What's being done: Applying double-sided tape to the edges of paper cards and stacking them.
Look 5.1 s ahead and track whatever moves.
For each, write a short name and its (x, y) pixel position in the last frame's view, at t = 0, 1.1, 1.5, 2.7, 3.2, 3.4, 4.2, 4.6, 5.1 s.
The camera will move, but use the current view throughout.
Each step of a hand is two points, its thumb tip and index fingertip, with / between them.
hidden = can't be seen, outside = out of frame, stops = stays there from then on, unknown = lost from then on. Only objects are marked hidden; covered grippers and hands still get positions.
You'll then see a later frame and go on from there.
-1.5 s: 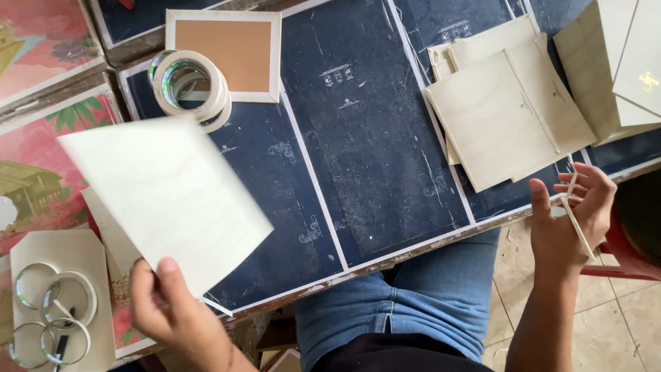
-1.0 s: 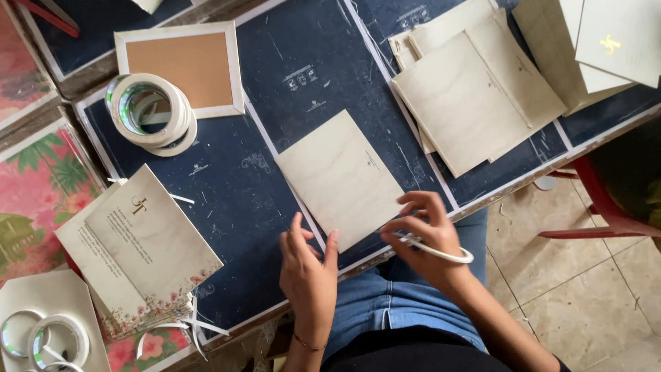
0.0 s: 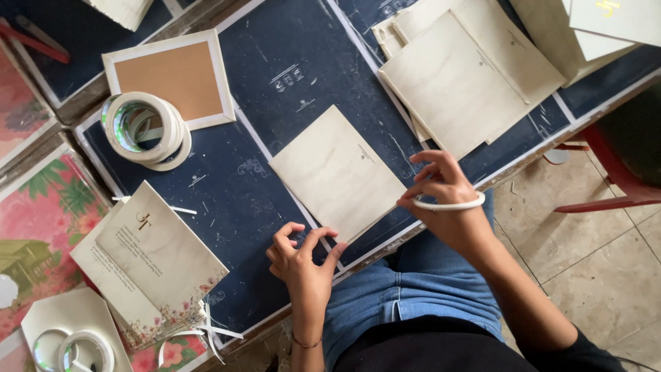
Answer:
cream marbled card: (337, 176) (333, 176) (334, 175) (328, 172) (323, 174) (322, 178) (322, 179) (321, 179) (323, 171)
thin white tape roll: (448, 202) (392, 248) (386, 229) (424, 138) (379, 244) (398, 253) (395, 227) (436, 158) (416, 197)
left hand: (346, 242)/(338, 240) (335, 238)/(320, 230) (346, 247)/(321, 231) (347, 239)/(321, 231) (333, 228)/(324, 224) (341, 235)/(323, 225) (355, 241)/(323, 225) (353, 239)/(324, 225) (309, 232)/(286, 222)
right hand: (399, 203)/(405, 197) (348, 249)/(344, 233) (345, 232)/(354, 230) (385, 147)/(391, 146) (335, 237)/(346, 237) (352, 245)/(348, 235) (354, 230)/(360, 226) (388, 173)/(393, 167) (390, 202)/(391, 204)

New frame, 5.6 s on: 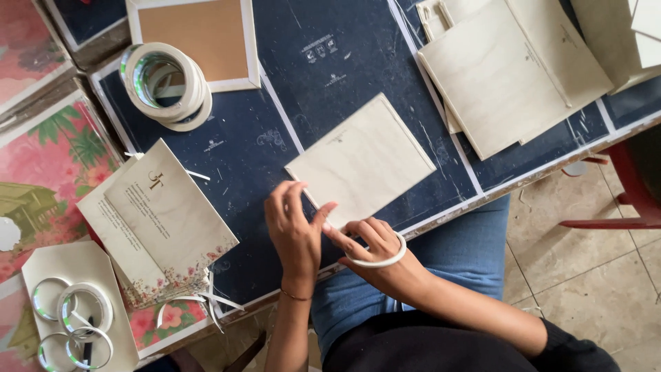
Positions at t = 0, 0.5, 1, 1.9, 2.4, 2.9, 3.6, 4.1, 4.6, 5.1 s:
cream marbled card: (360, 163) (361, 154) (361, 155) (358, 154) (359, 155) (335, 164) (335, 166) (414, 183) (531, 65) (531, 65)
cream marbled card: (171, 214) (171, 214) (171, 214) (171, 214) (171, 214) (171, 214) (171, 214) (171, 214) (164, 196) (351, 162)
thin white tape roll: (376, 250) (398, 252) (408, 244) (455, 171) (476, 147) (442, 194) (481, 248) (519, 235) (590, 186) (427, 240)
left hand: (337, 203)/(305, 182) (302, 176)/(290, 155) (348, 223)/(329, 201) (356, 227)/(330, 203) (356, 223)/(331, 204) (360, 204)/(348, 179) (400, 183)/(364, 137) (317, 212)/(287, 183) (184, 248)/(171, 235) (340, 209)/(302, 191)
right hand: (339, 254)/(327, 229) (357, 236)/(354, 234) (365, 231)/(365, 225) (405, 177)/(409, 169) (431, 145)/(439, 145) (402, 191)/(406, 185) (429, 221)/(430, 222) (466, 222)/(488, 203) (544, 147)/(581, 129) (373, 229)/(377, 224)

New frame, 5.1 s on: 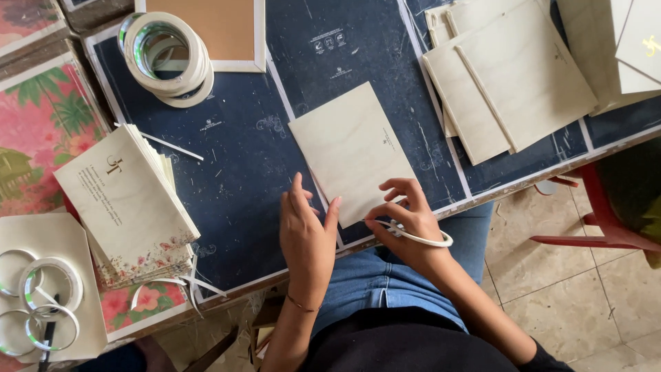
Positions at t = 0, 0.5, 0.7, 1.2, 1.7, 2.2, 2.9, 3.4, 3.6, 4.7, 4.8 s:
cream marbled card: (351, 154) (354, 153) (354, 151) (353, 154) (369, 152) (361, 155) (360, 156) (358, 155) (356, 148) (353, 153) (353, 154)
thin white tape roll: (419, 235) (399, 231) (405, 230) (467, 196) (404, 234) (406, 237) (422, 201) (472, 148) (463, 164) (416, 223) (414, 220)
left hand: (337, 198)/(300, 177) (348, 223)/(336, 214) (350, 225)/(337, 215) (349, 225)/(337, 216) (352, 208)/(335, 192) (348, 224)/(331, 199) (355, 221)/(329, 201) (350, 223)/(330, 201) (325, 213)/(311, 188) (360, 223)/(344, 198) (370, 222)/(342, 198)
right hand: (367, 221)/(372, 216) (351, 225)/(358, 221) (356, 216)/(360, 216) (418, 185)/(425, 182) (370, 225)/(376, 229) (361, 226)/(363, 216) (375, 205)/(380, 197) (425, 148)/(432, 145) (426, 157)/(432, 161) (374, 212)/(381, 213) (371, 211)/(380, 211)

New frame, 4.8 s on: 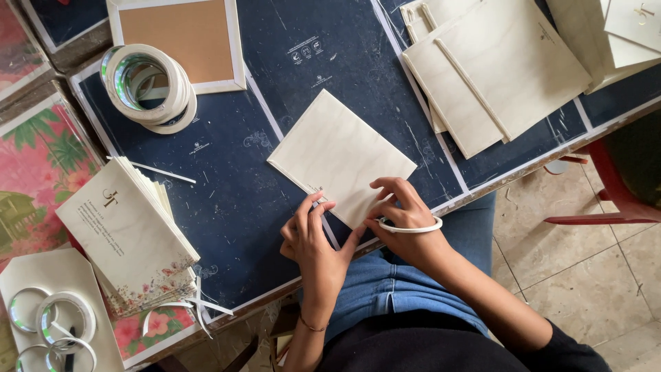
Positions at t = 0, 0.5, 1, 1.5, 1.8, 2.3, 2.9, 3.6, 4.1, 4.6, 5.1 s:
cream marbled card: (342, 162) (341, 163) (350, 152) (330, 153) (331, 152) (331, 152) (330, 154) (313, 157) (314, 161) (314, 160) (372, 205)
thin white tape roll: (409, 223) (464, 166) (440, 201) (395, 244) (402, 232) (390, 208) (442, 119) (428, 165) (427, 187) (455, 246) (475, 251)
left hand: (366, 229)/(334, 207) (362, 229)/(336, 210) (333, 214)/(298, 198) (330, 220)/(320, 214) (337, 221)/(317, 214) (352, 226)/(316, 212) (346, 219)/(318, 211) (278, 219)/(251, 214) (375, 184)/(363, 169) (381, 183)/(359, 151) (329, 233)/(305, 197)
right hand: (364, 218)/(374, 217) (412, 168)/(419, 163) (412, 198)/(410, 199) (346, 241)/(342, 219) (356, 222)/(357, 217) (347, 211)/(357, 205) (392, 128)/(397, 122) (386, 175)/(392, 174) (389, 182)/(392, 179) (407, 215)/(408, 216) (431, 233)/(440, 225)

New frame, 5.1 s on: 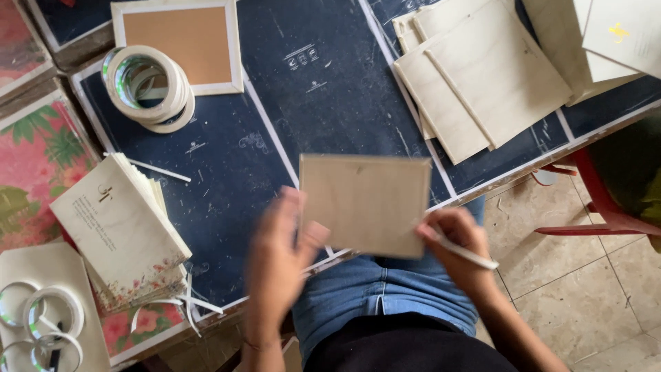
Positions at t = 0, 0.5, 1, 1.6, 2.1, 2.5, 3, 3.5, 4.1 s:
cream marbled card: (364, 205) (494, 77) stops
cream marbled card: (120, 225) (118, 221) (328, 161) (343, 155) (344, 156) (347, 151) (340, 158) (338, 164) (342, 158)
thin white tape roll: (462, 250) (559, 180) (439, 229) (388, 232) (454, 199) (446, 201) (369, 243) (380, 245) (382, 245)
left hand: (320, 227)/(298, 192) (175, 235)/(175, 230) (306, 195)/(298, 187) (335, 226)/(324, 219) (341, 228)/(325, 221) (335, 219)/(320, 212) (321, 210)/(317, 205) (326, 222)/(316, 207) (321, 212)/(316, 198)
right hand: (420, 232)/(429, 224) (513, 135)/(552, 130) (386, 202)/(386, 196) (341, 228)/(349, 224) (408, 188)/(414, 186) (405, 188)/(414, 189) (331, 235)/(331, 223) (342, 233)/(337, 228) (341, 234)/(341, 230)

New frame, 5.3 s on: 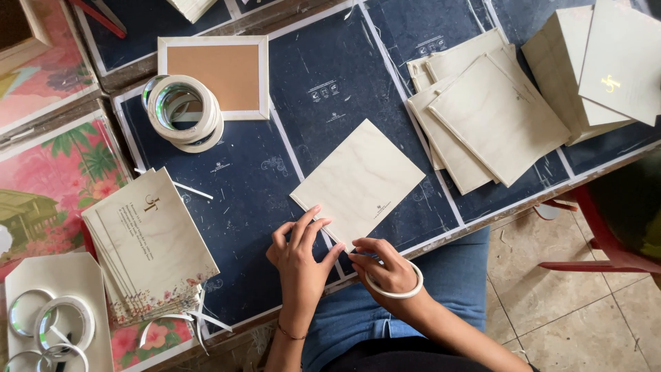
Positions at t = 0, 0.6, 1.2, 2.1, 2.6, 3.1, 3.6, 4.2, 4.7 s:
cream marbled card: (357, 186) (356, 185) (356, 184) (358, 184) (355, 185) (354, 186) (342, 189) stops
thin white tape roll: (393, 279) (402, 270) (396, 247) (473, 174) (458, 178) (422, 253) (394, 269) (397, 277) (410, 267)
left hand: (343, 245)/(331, 223) (338, 241)/(328, 224) (346, 253)/(327, 223) (349, 252)/(331, 224) (349, 250)/(330, 224) (356, 233)/(343, 221) (338, 238)/(331, 232) (337, 236)/(330, 231) (342, 239)/(332, 228)
right hand: (356, 263)/(353, 257) (363, 252)/(357, 247) (354, 242)/(362, 240) (428, 171)/(436, 169) (422, 176)/(428, 172) (383, 243)/(388, 245) (355, 265)/(355, 241) (358, 266)/(351, 255) (369, 251)/(365, 241)

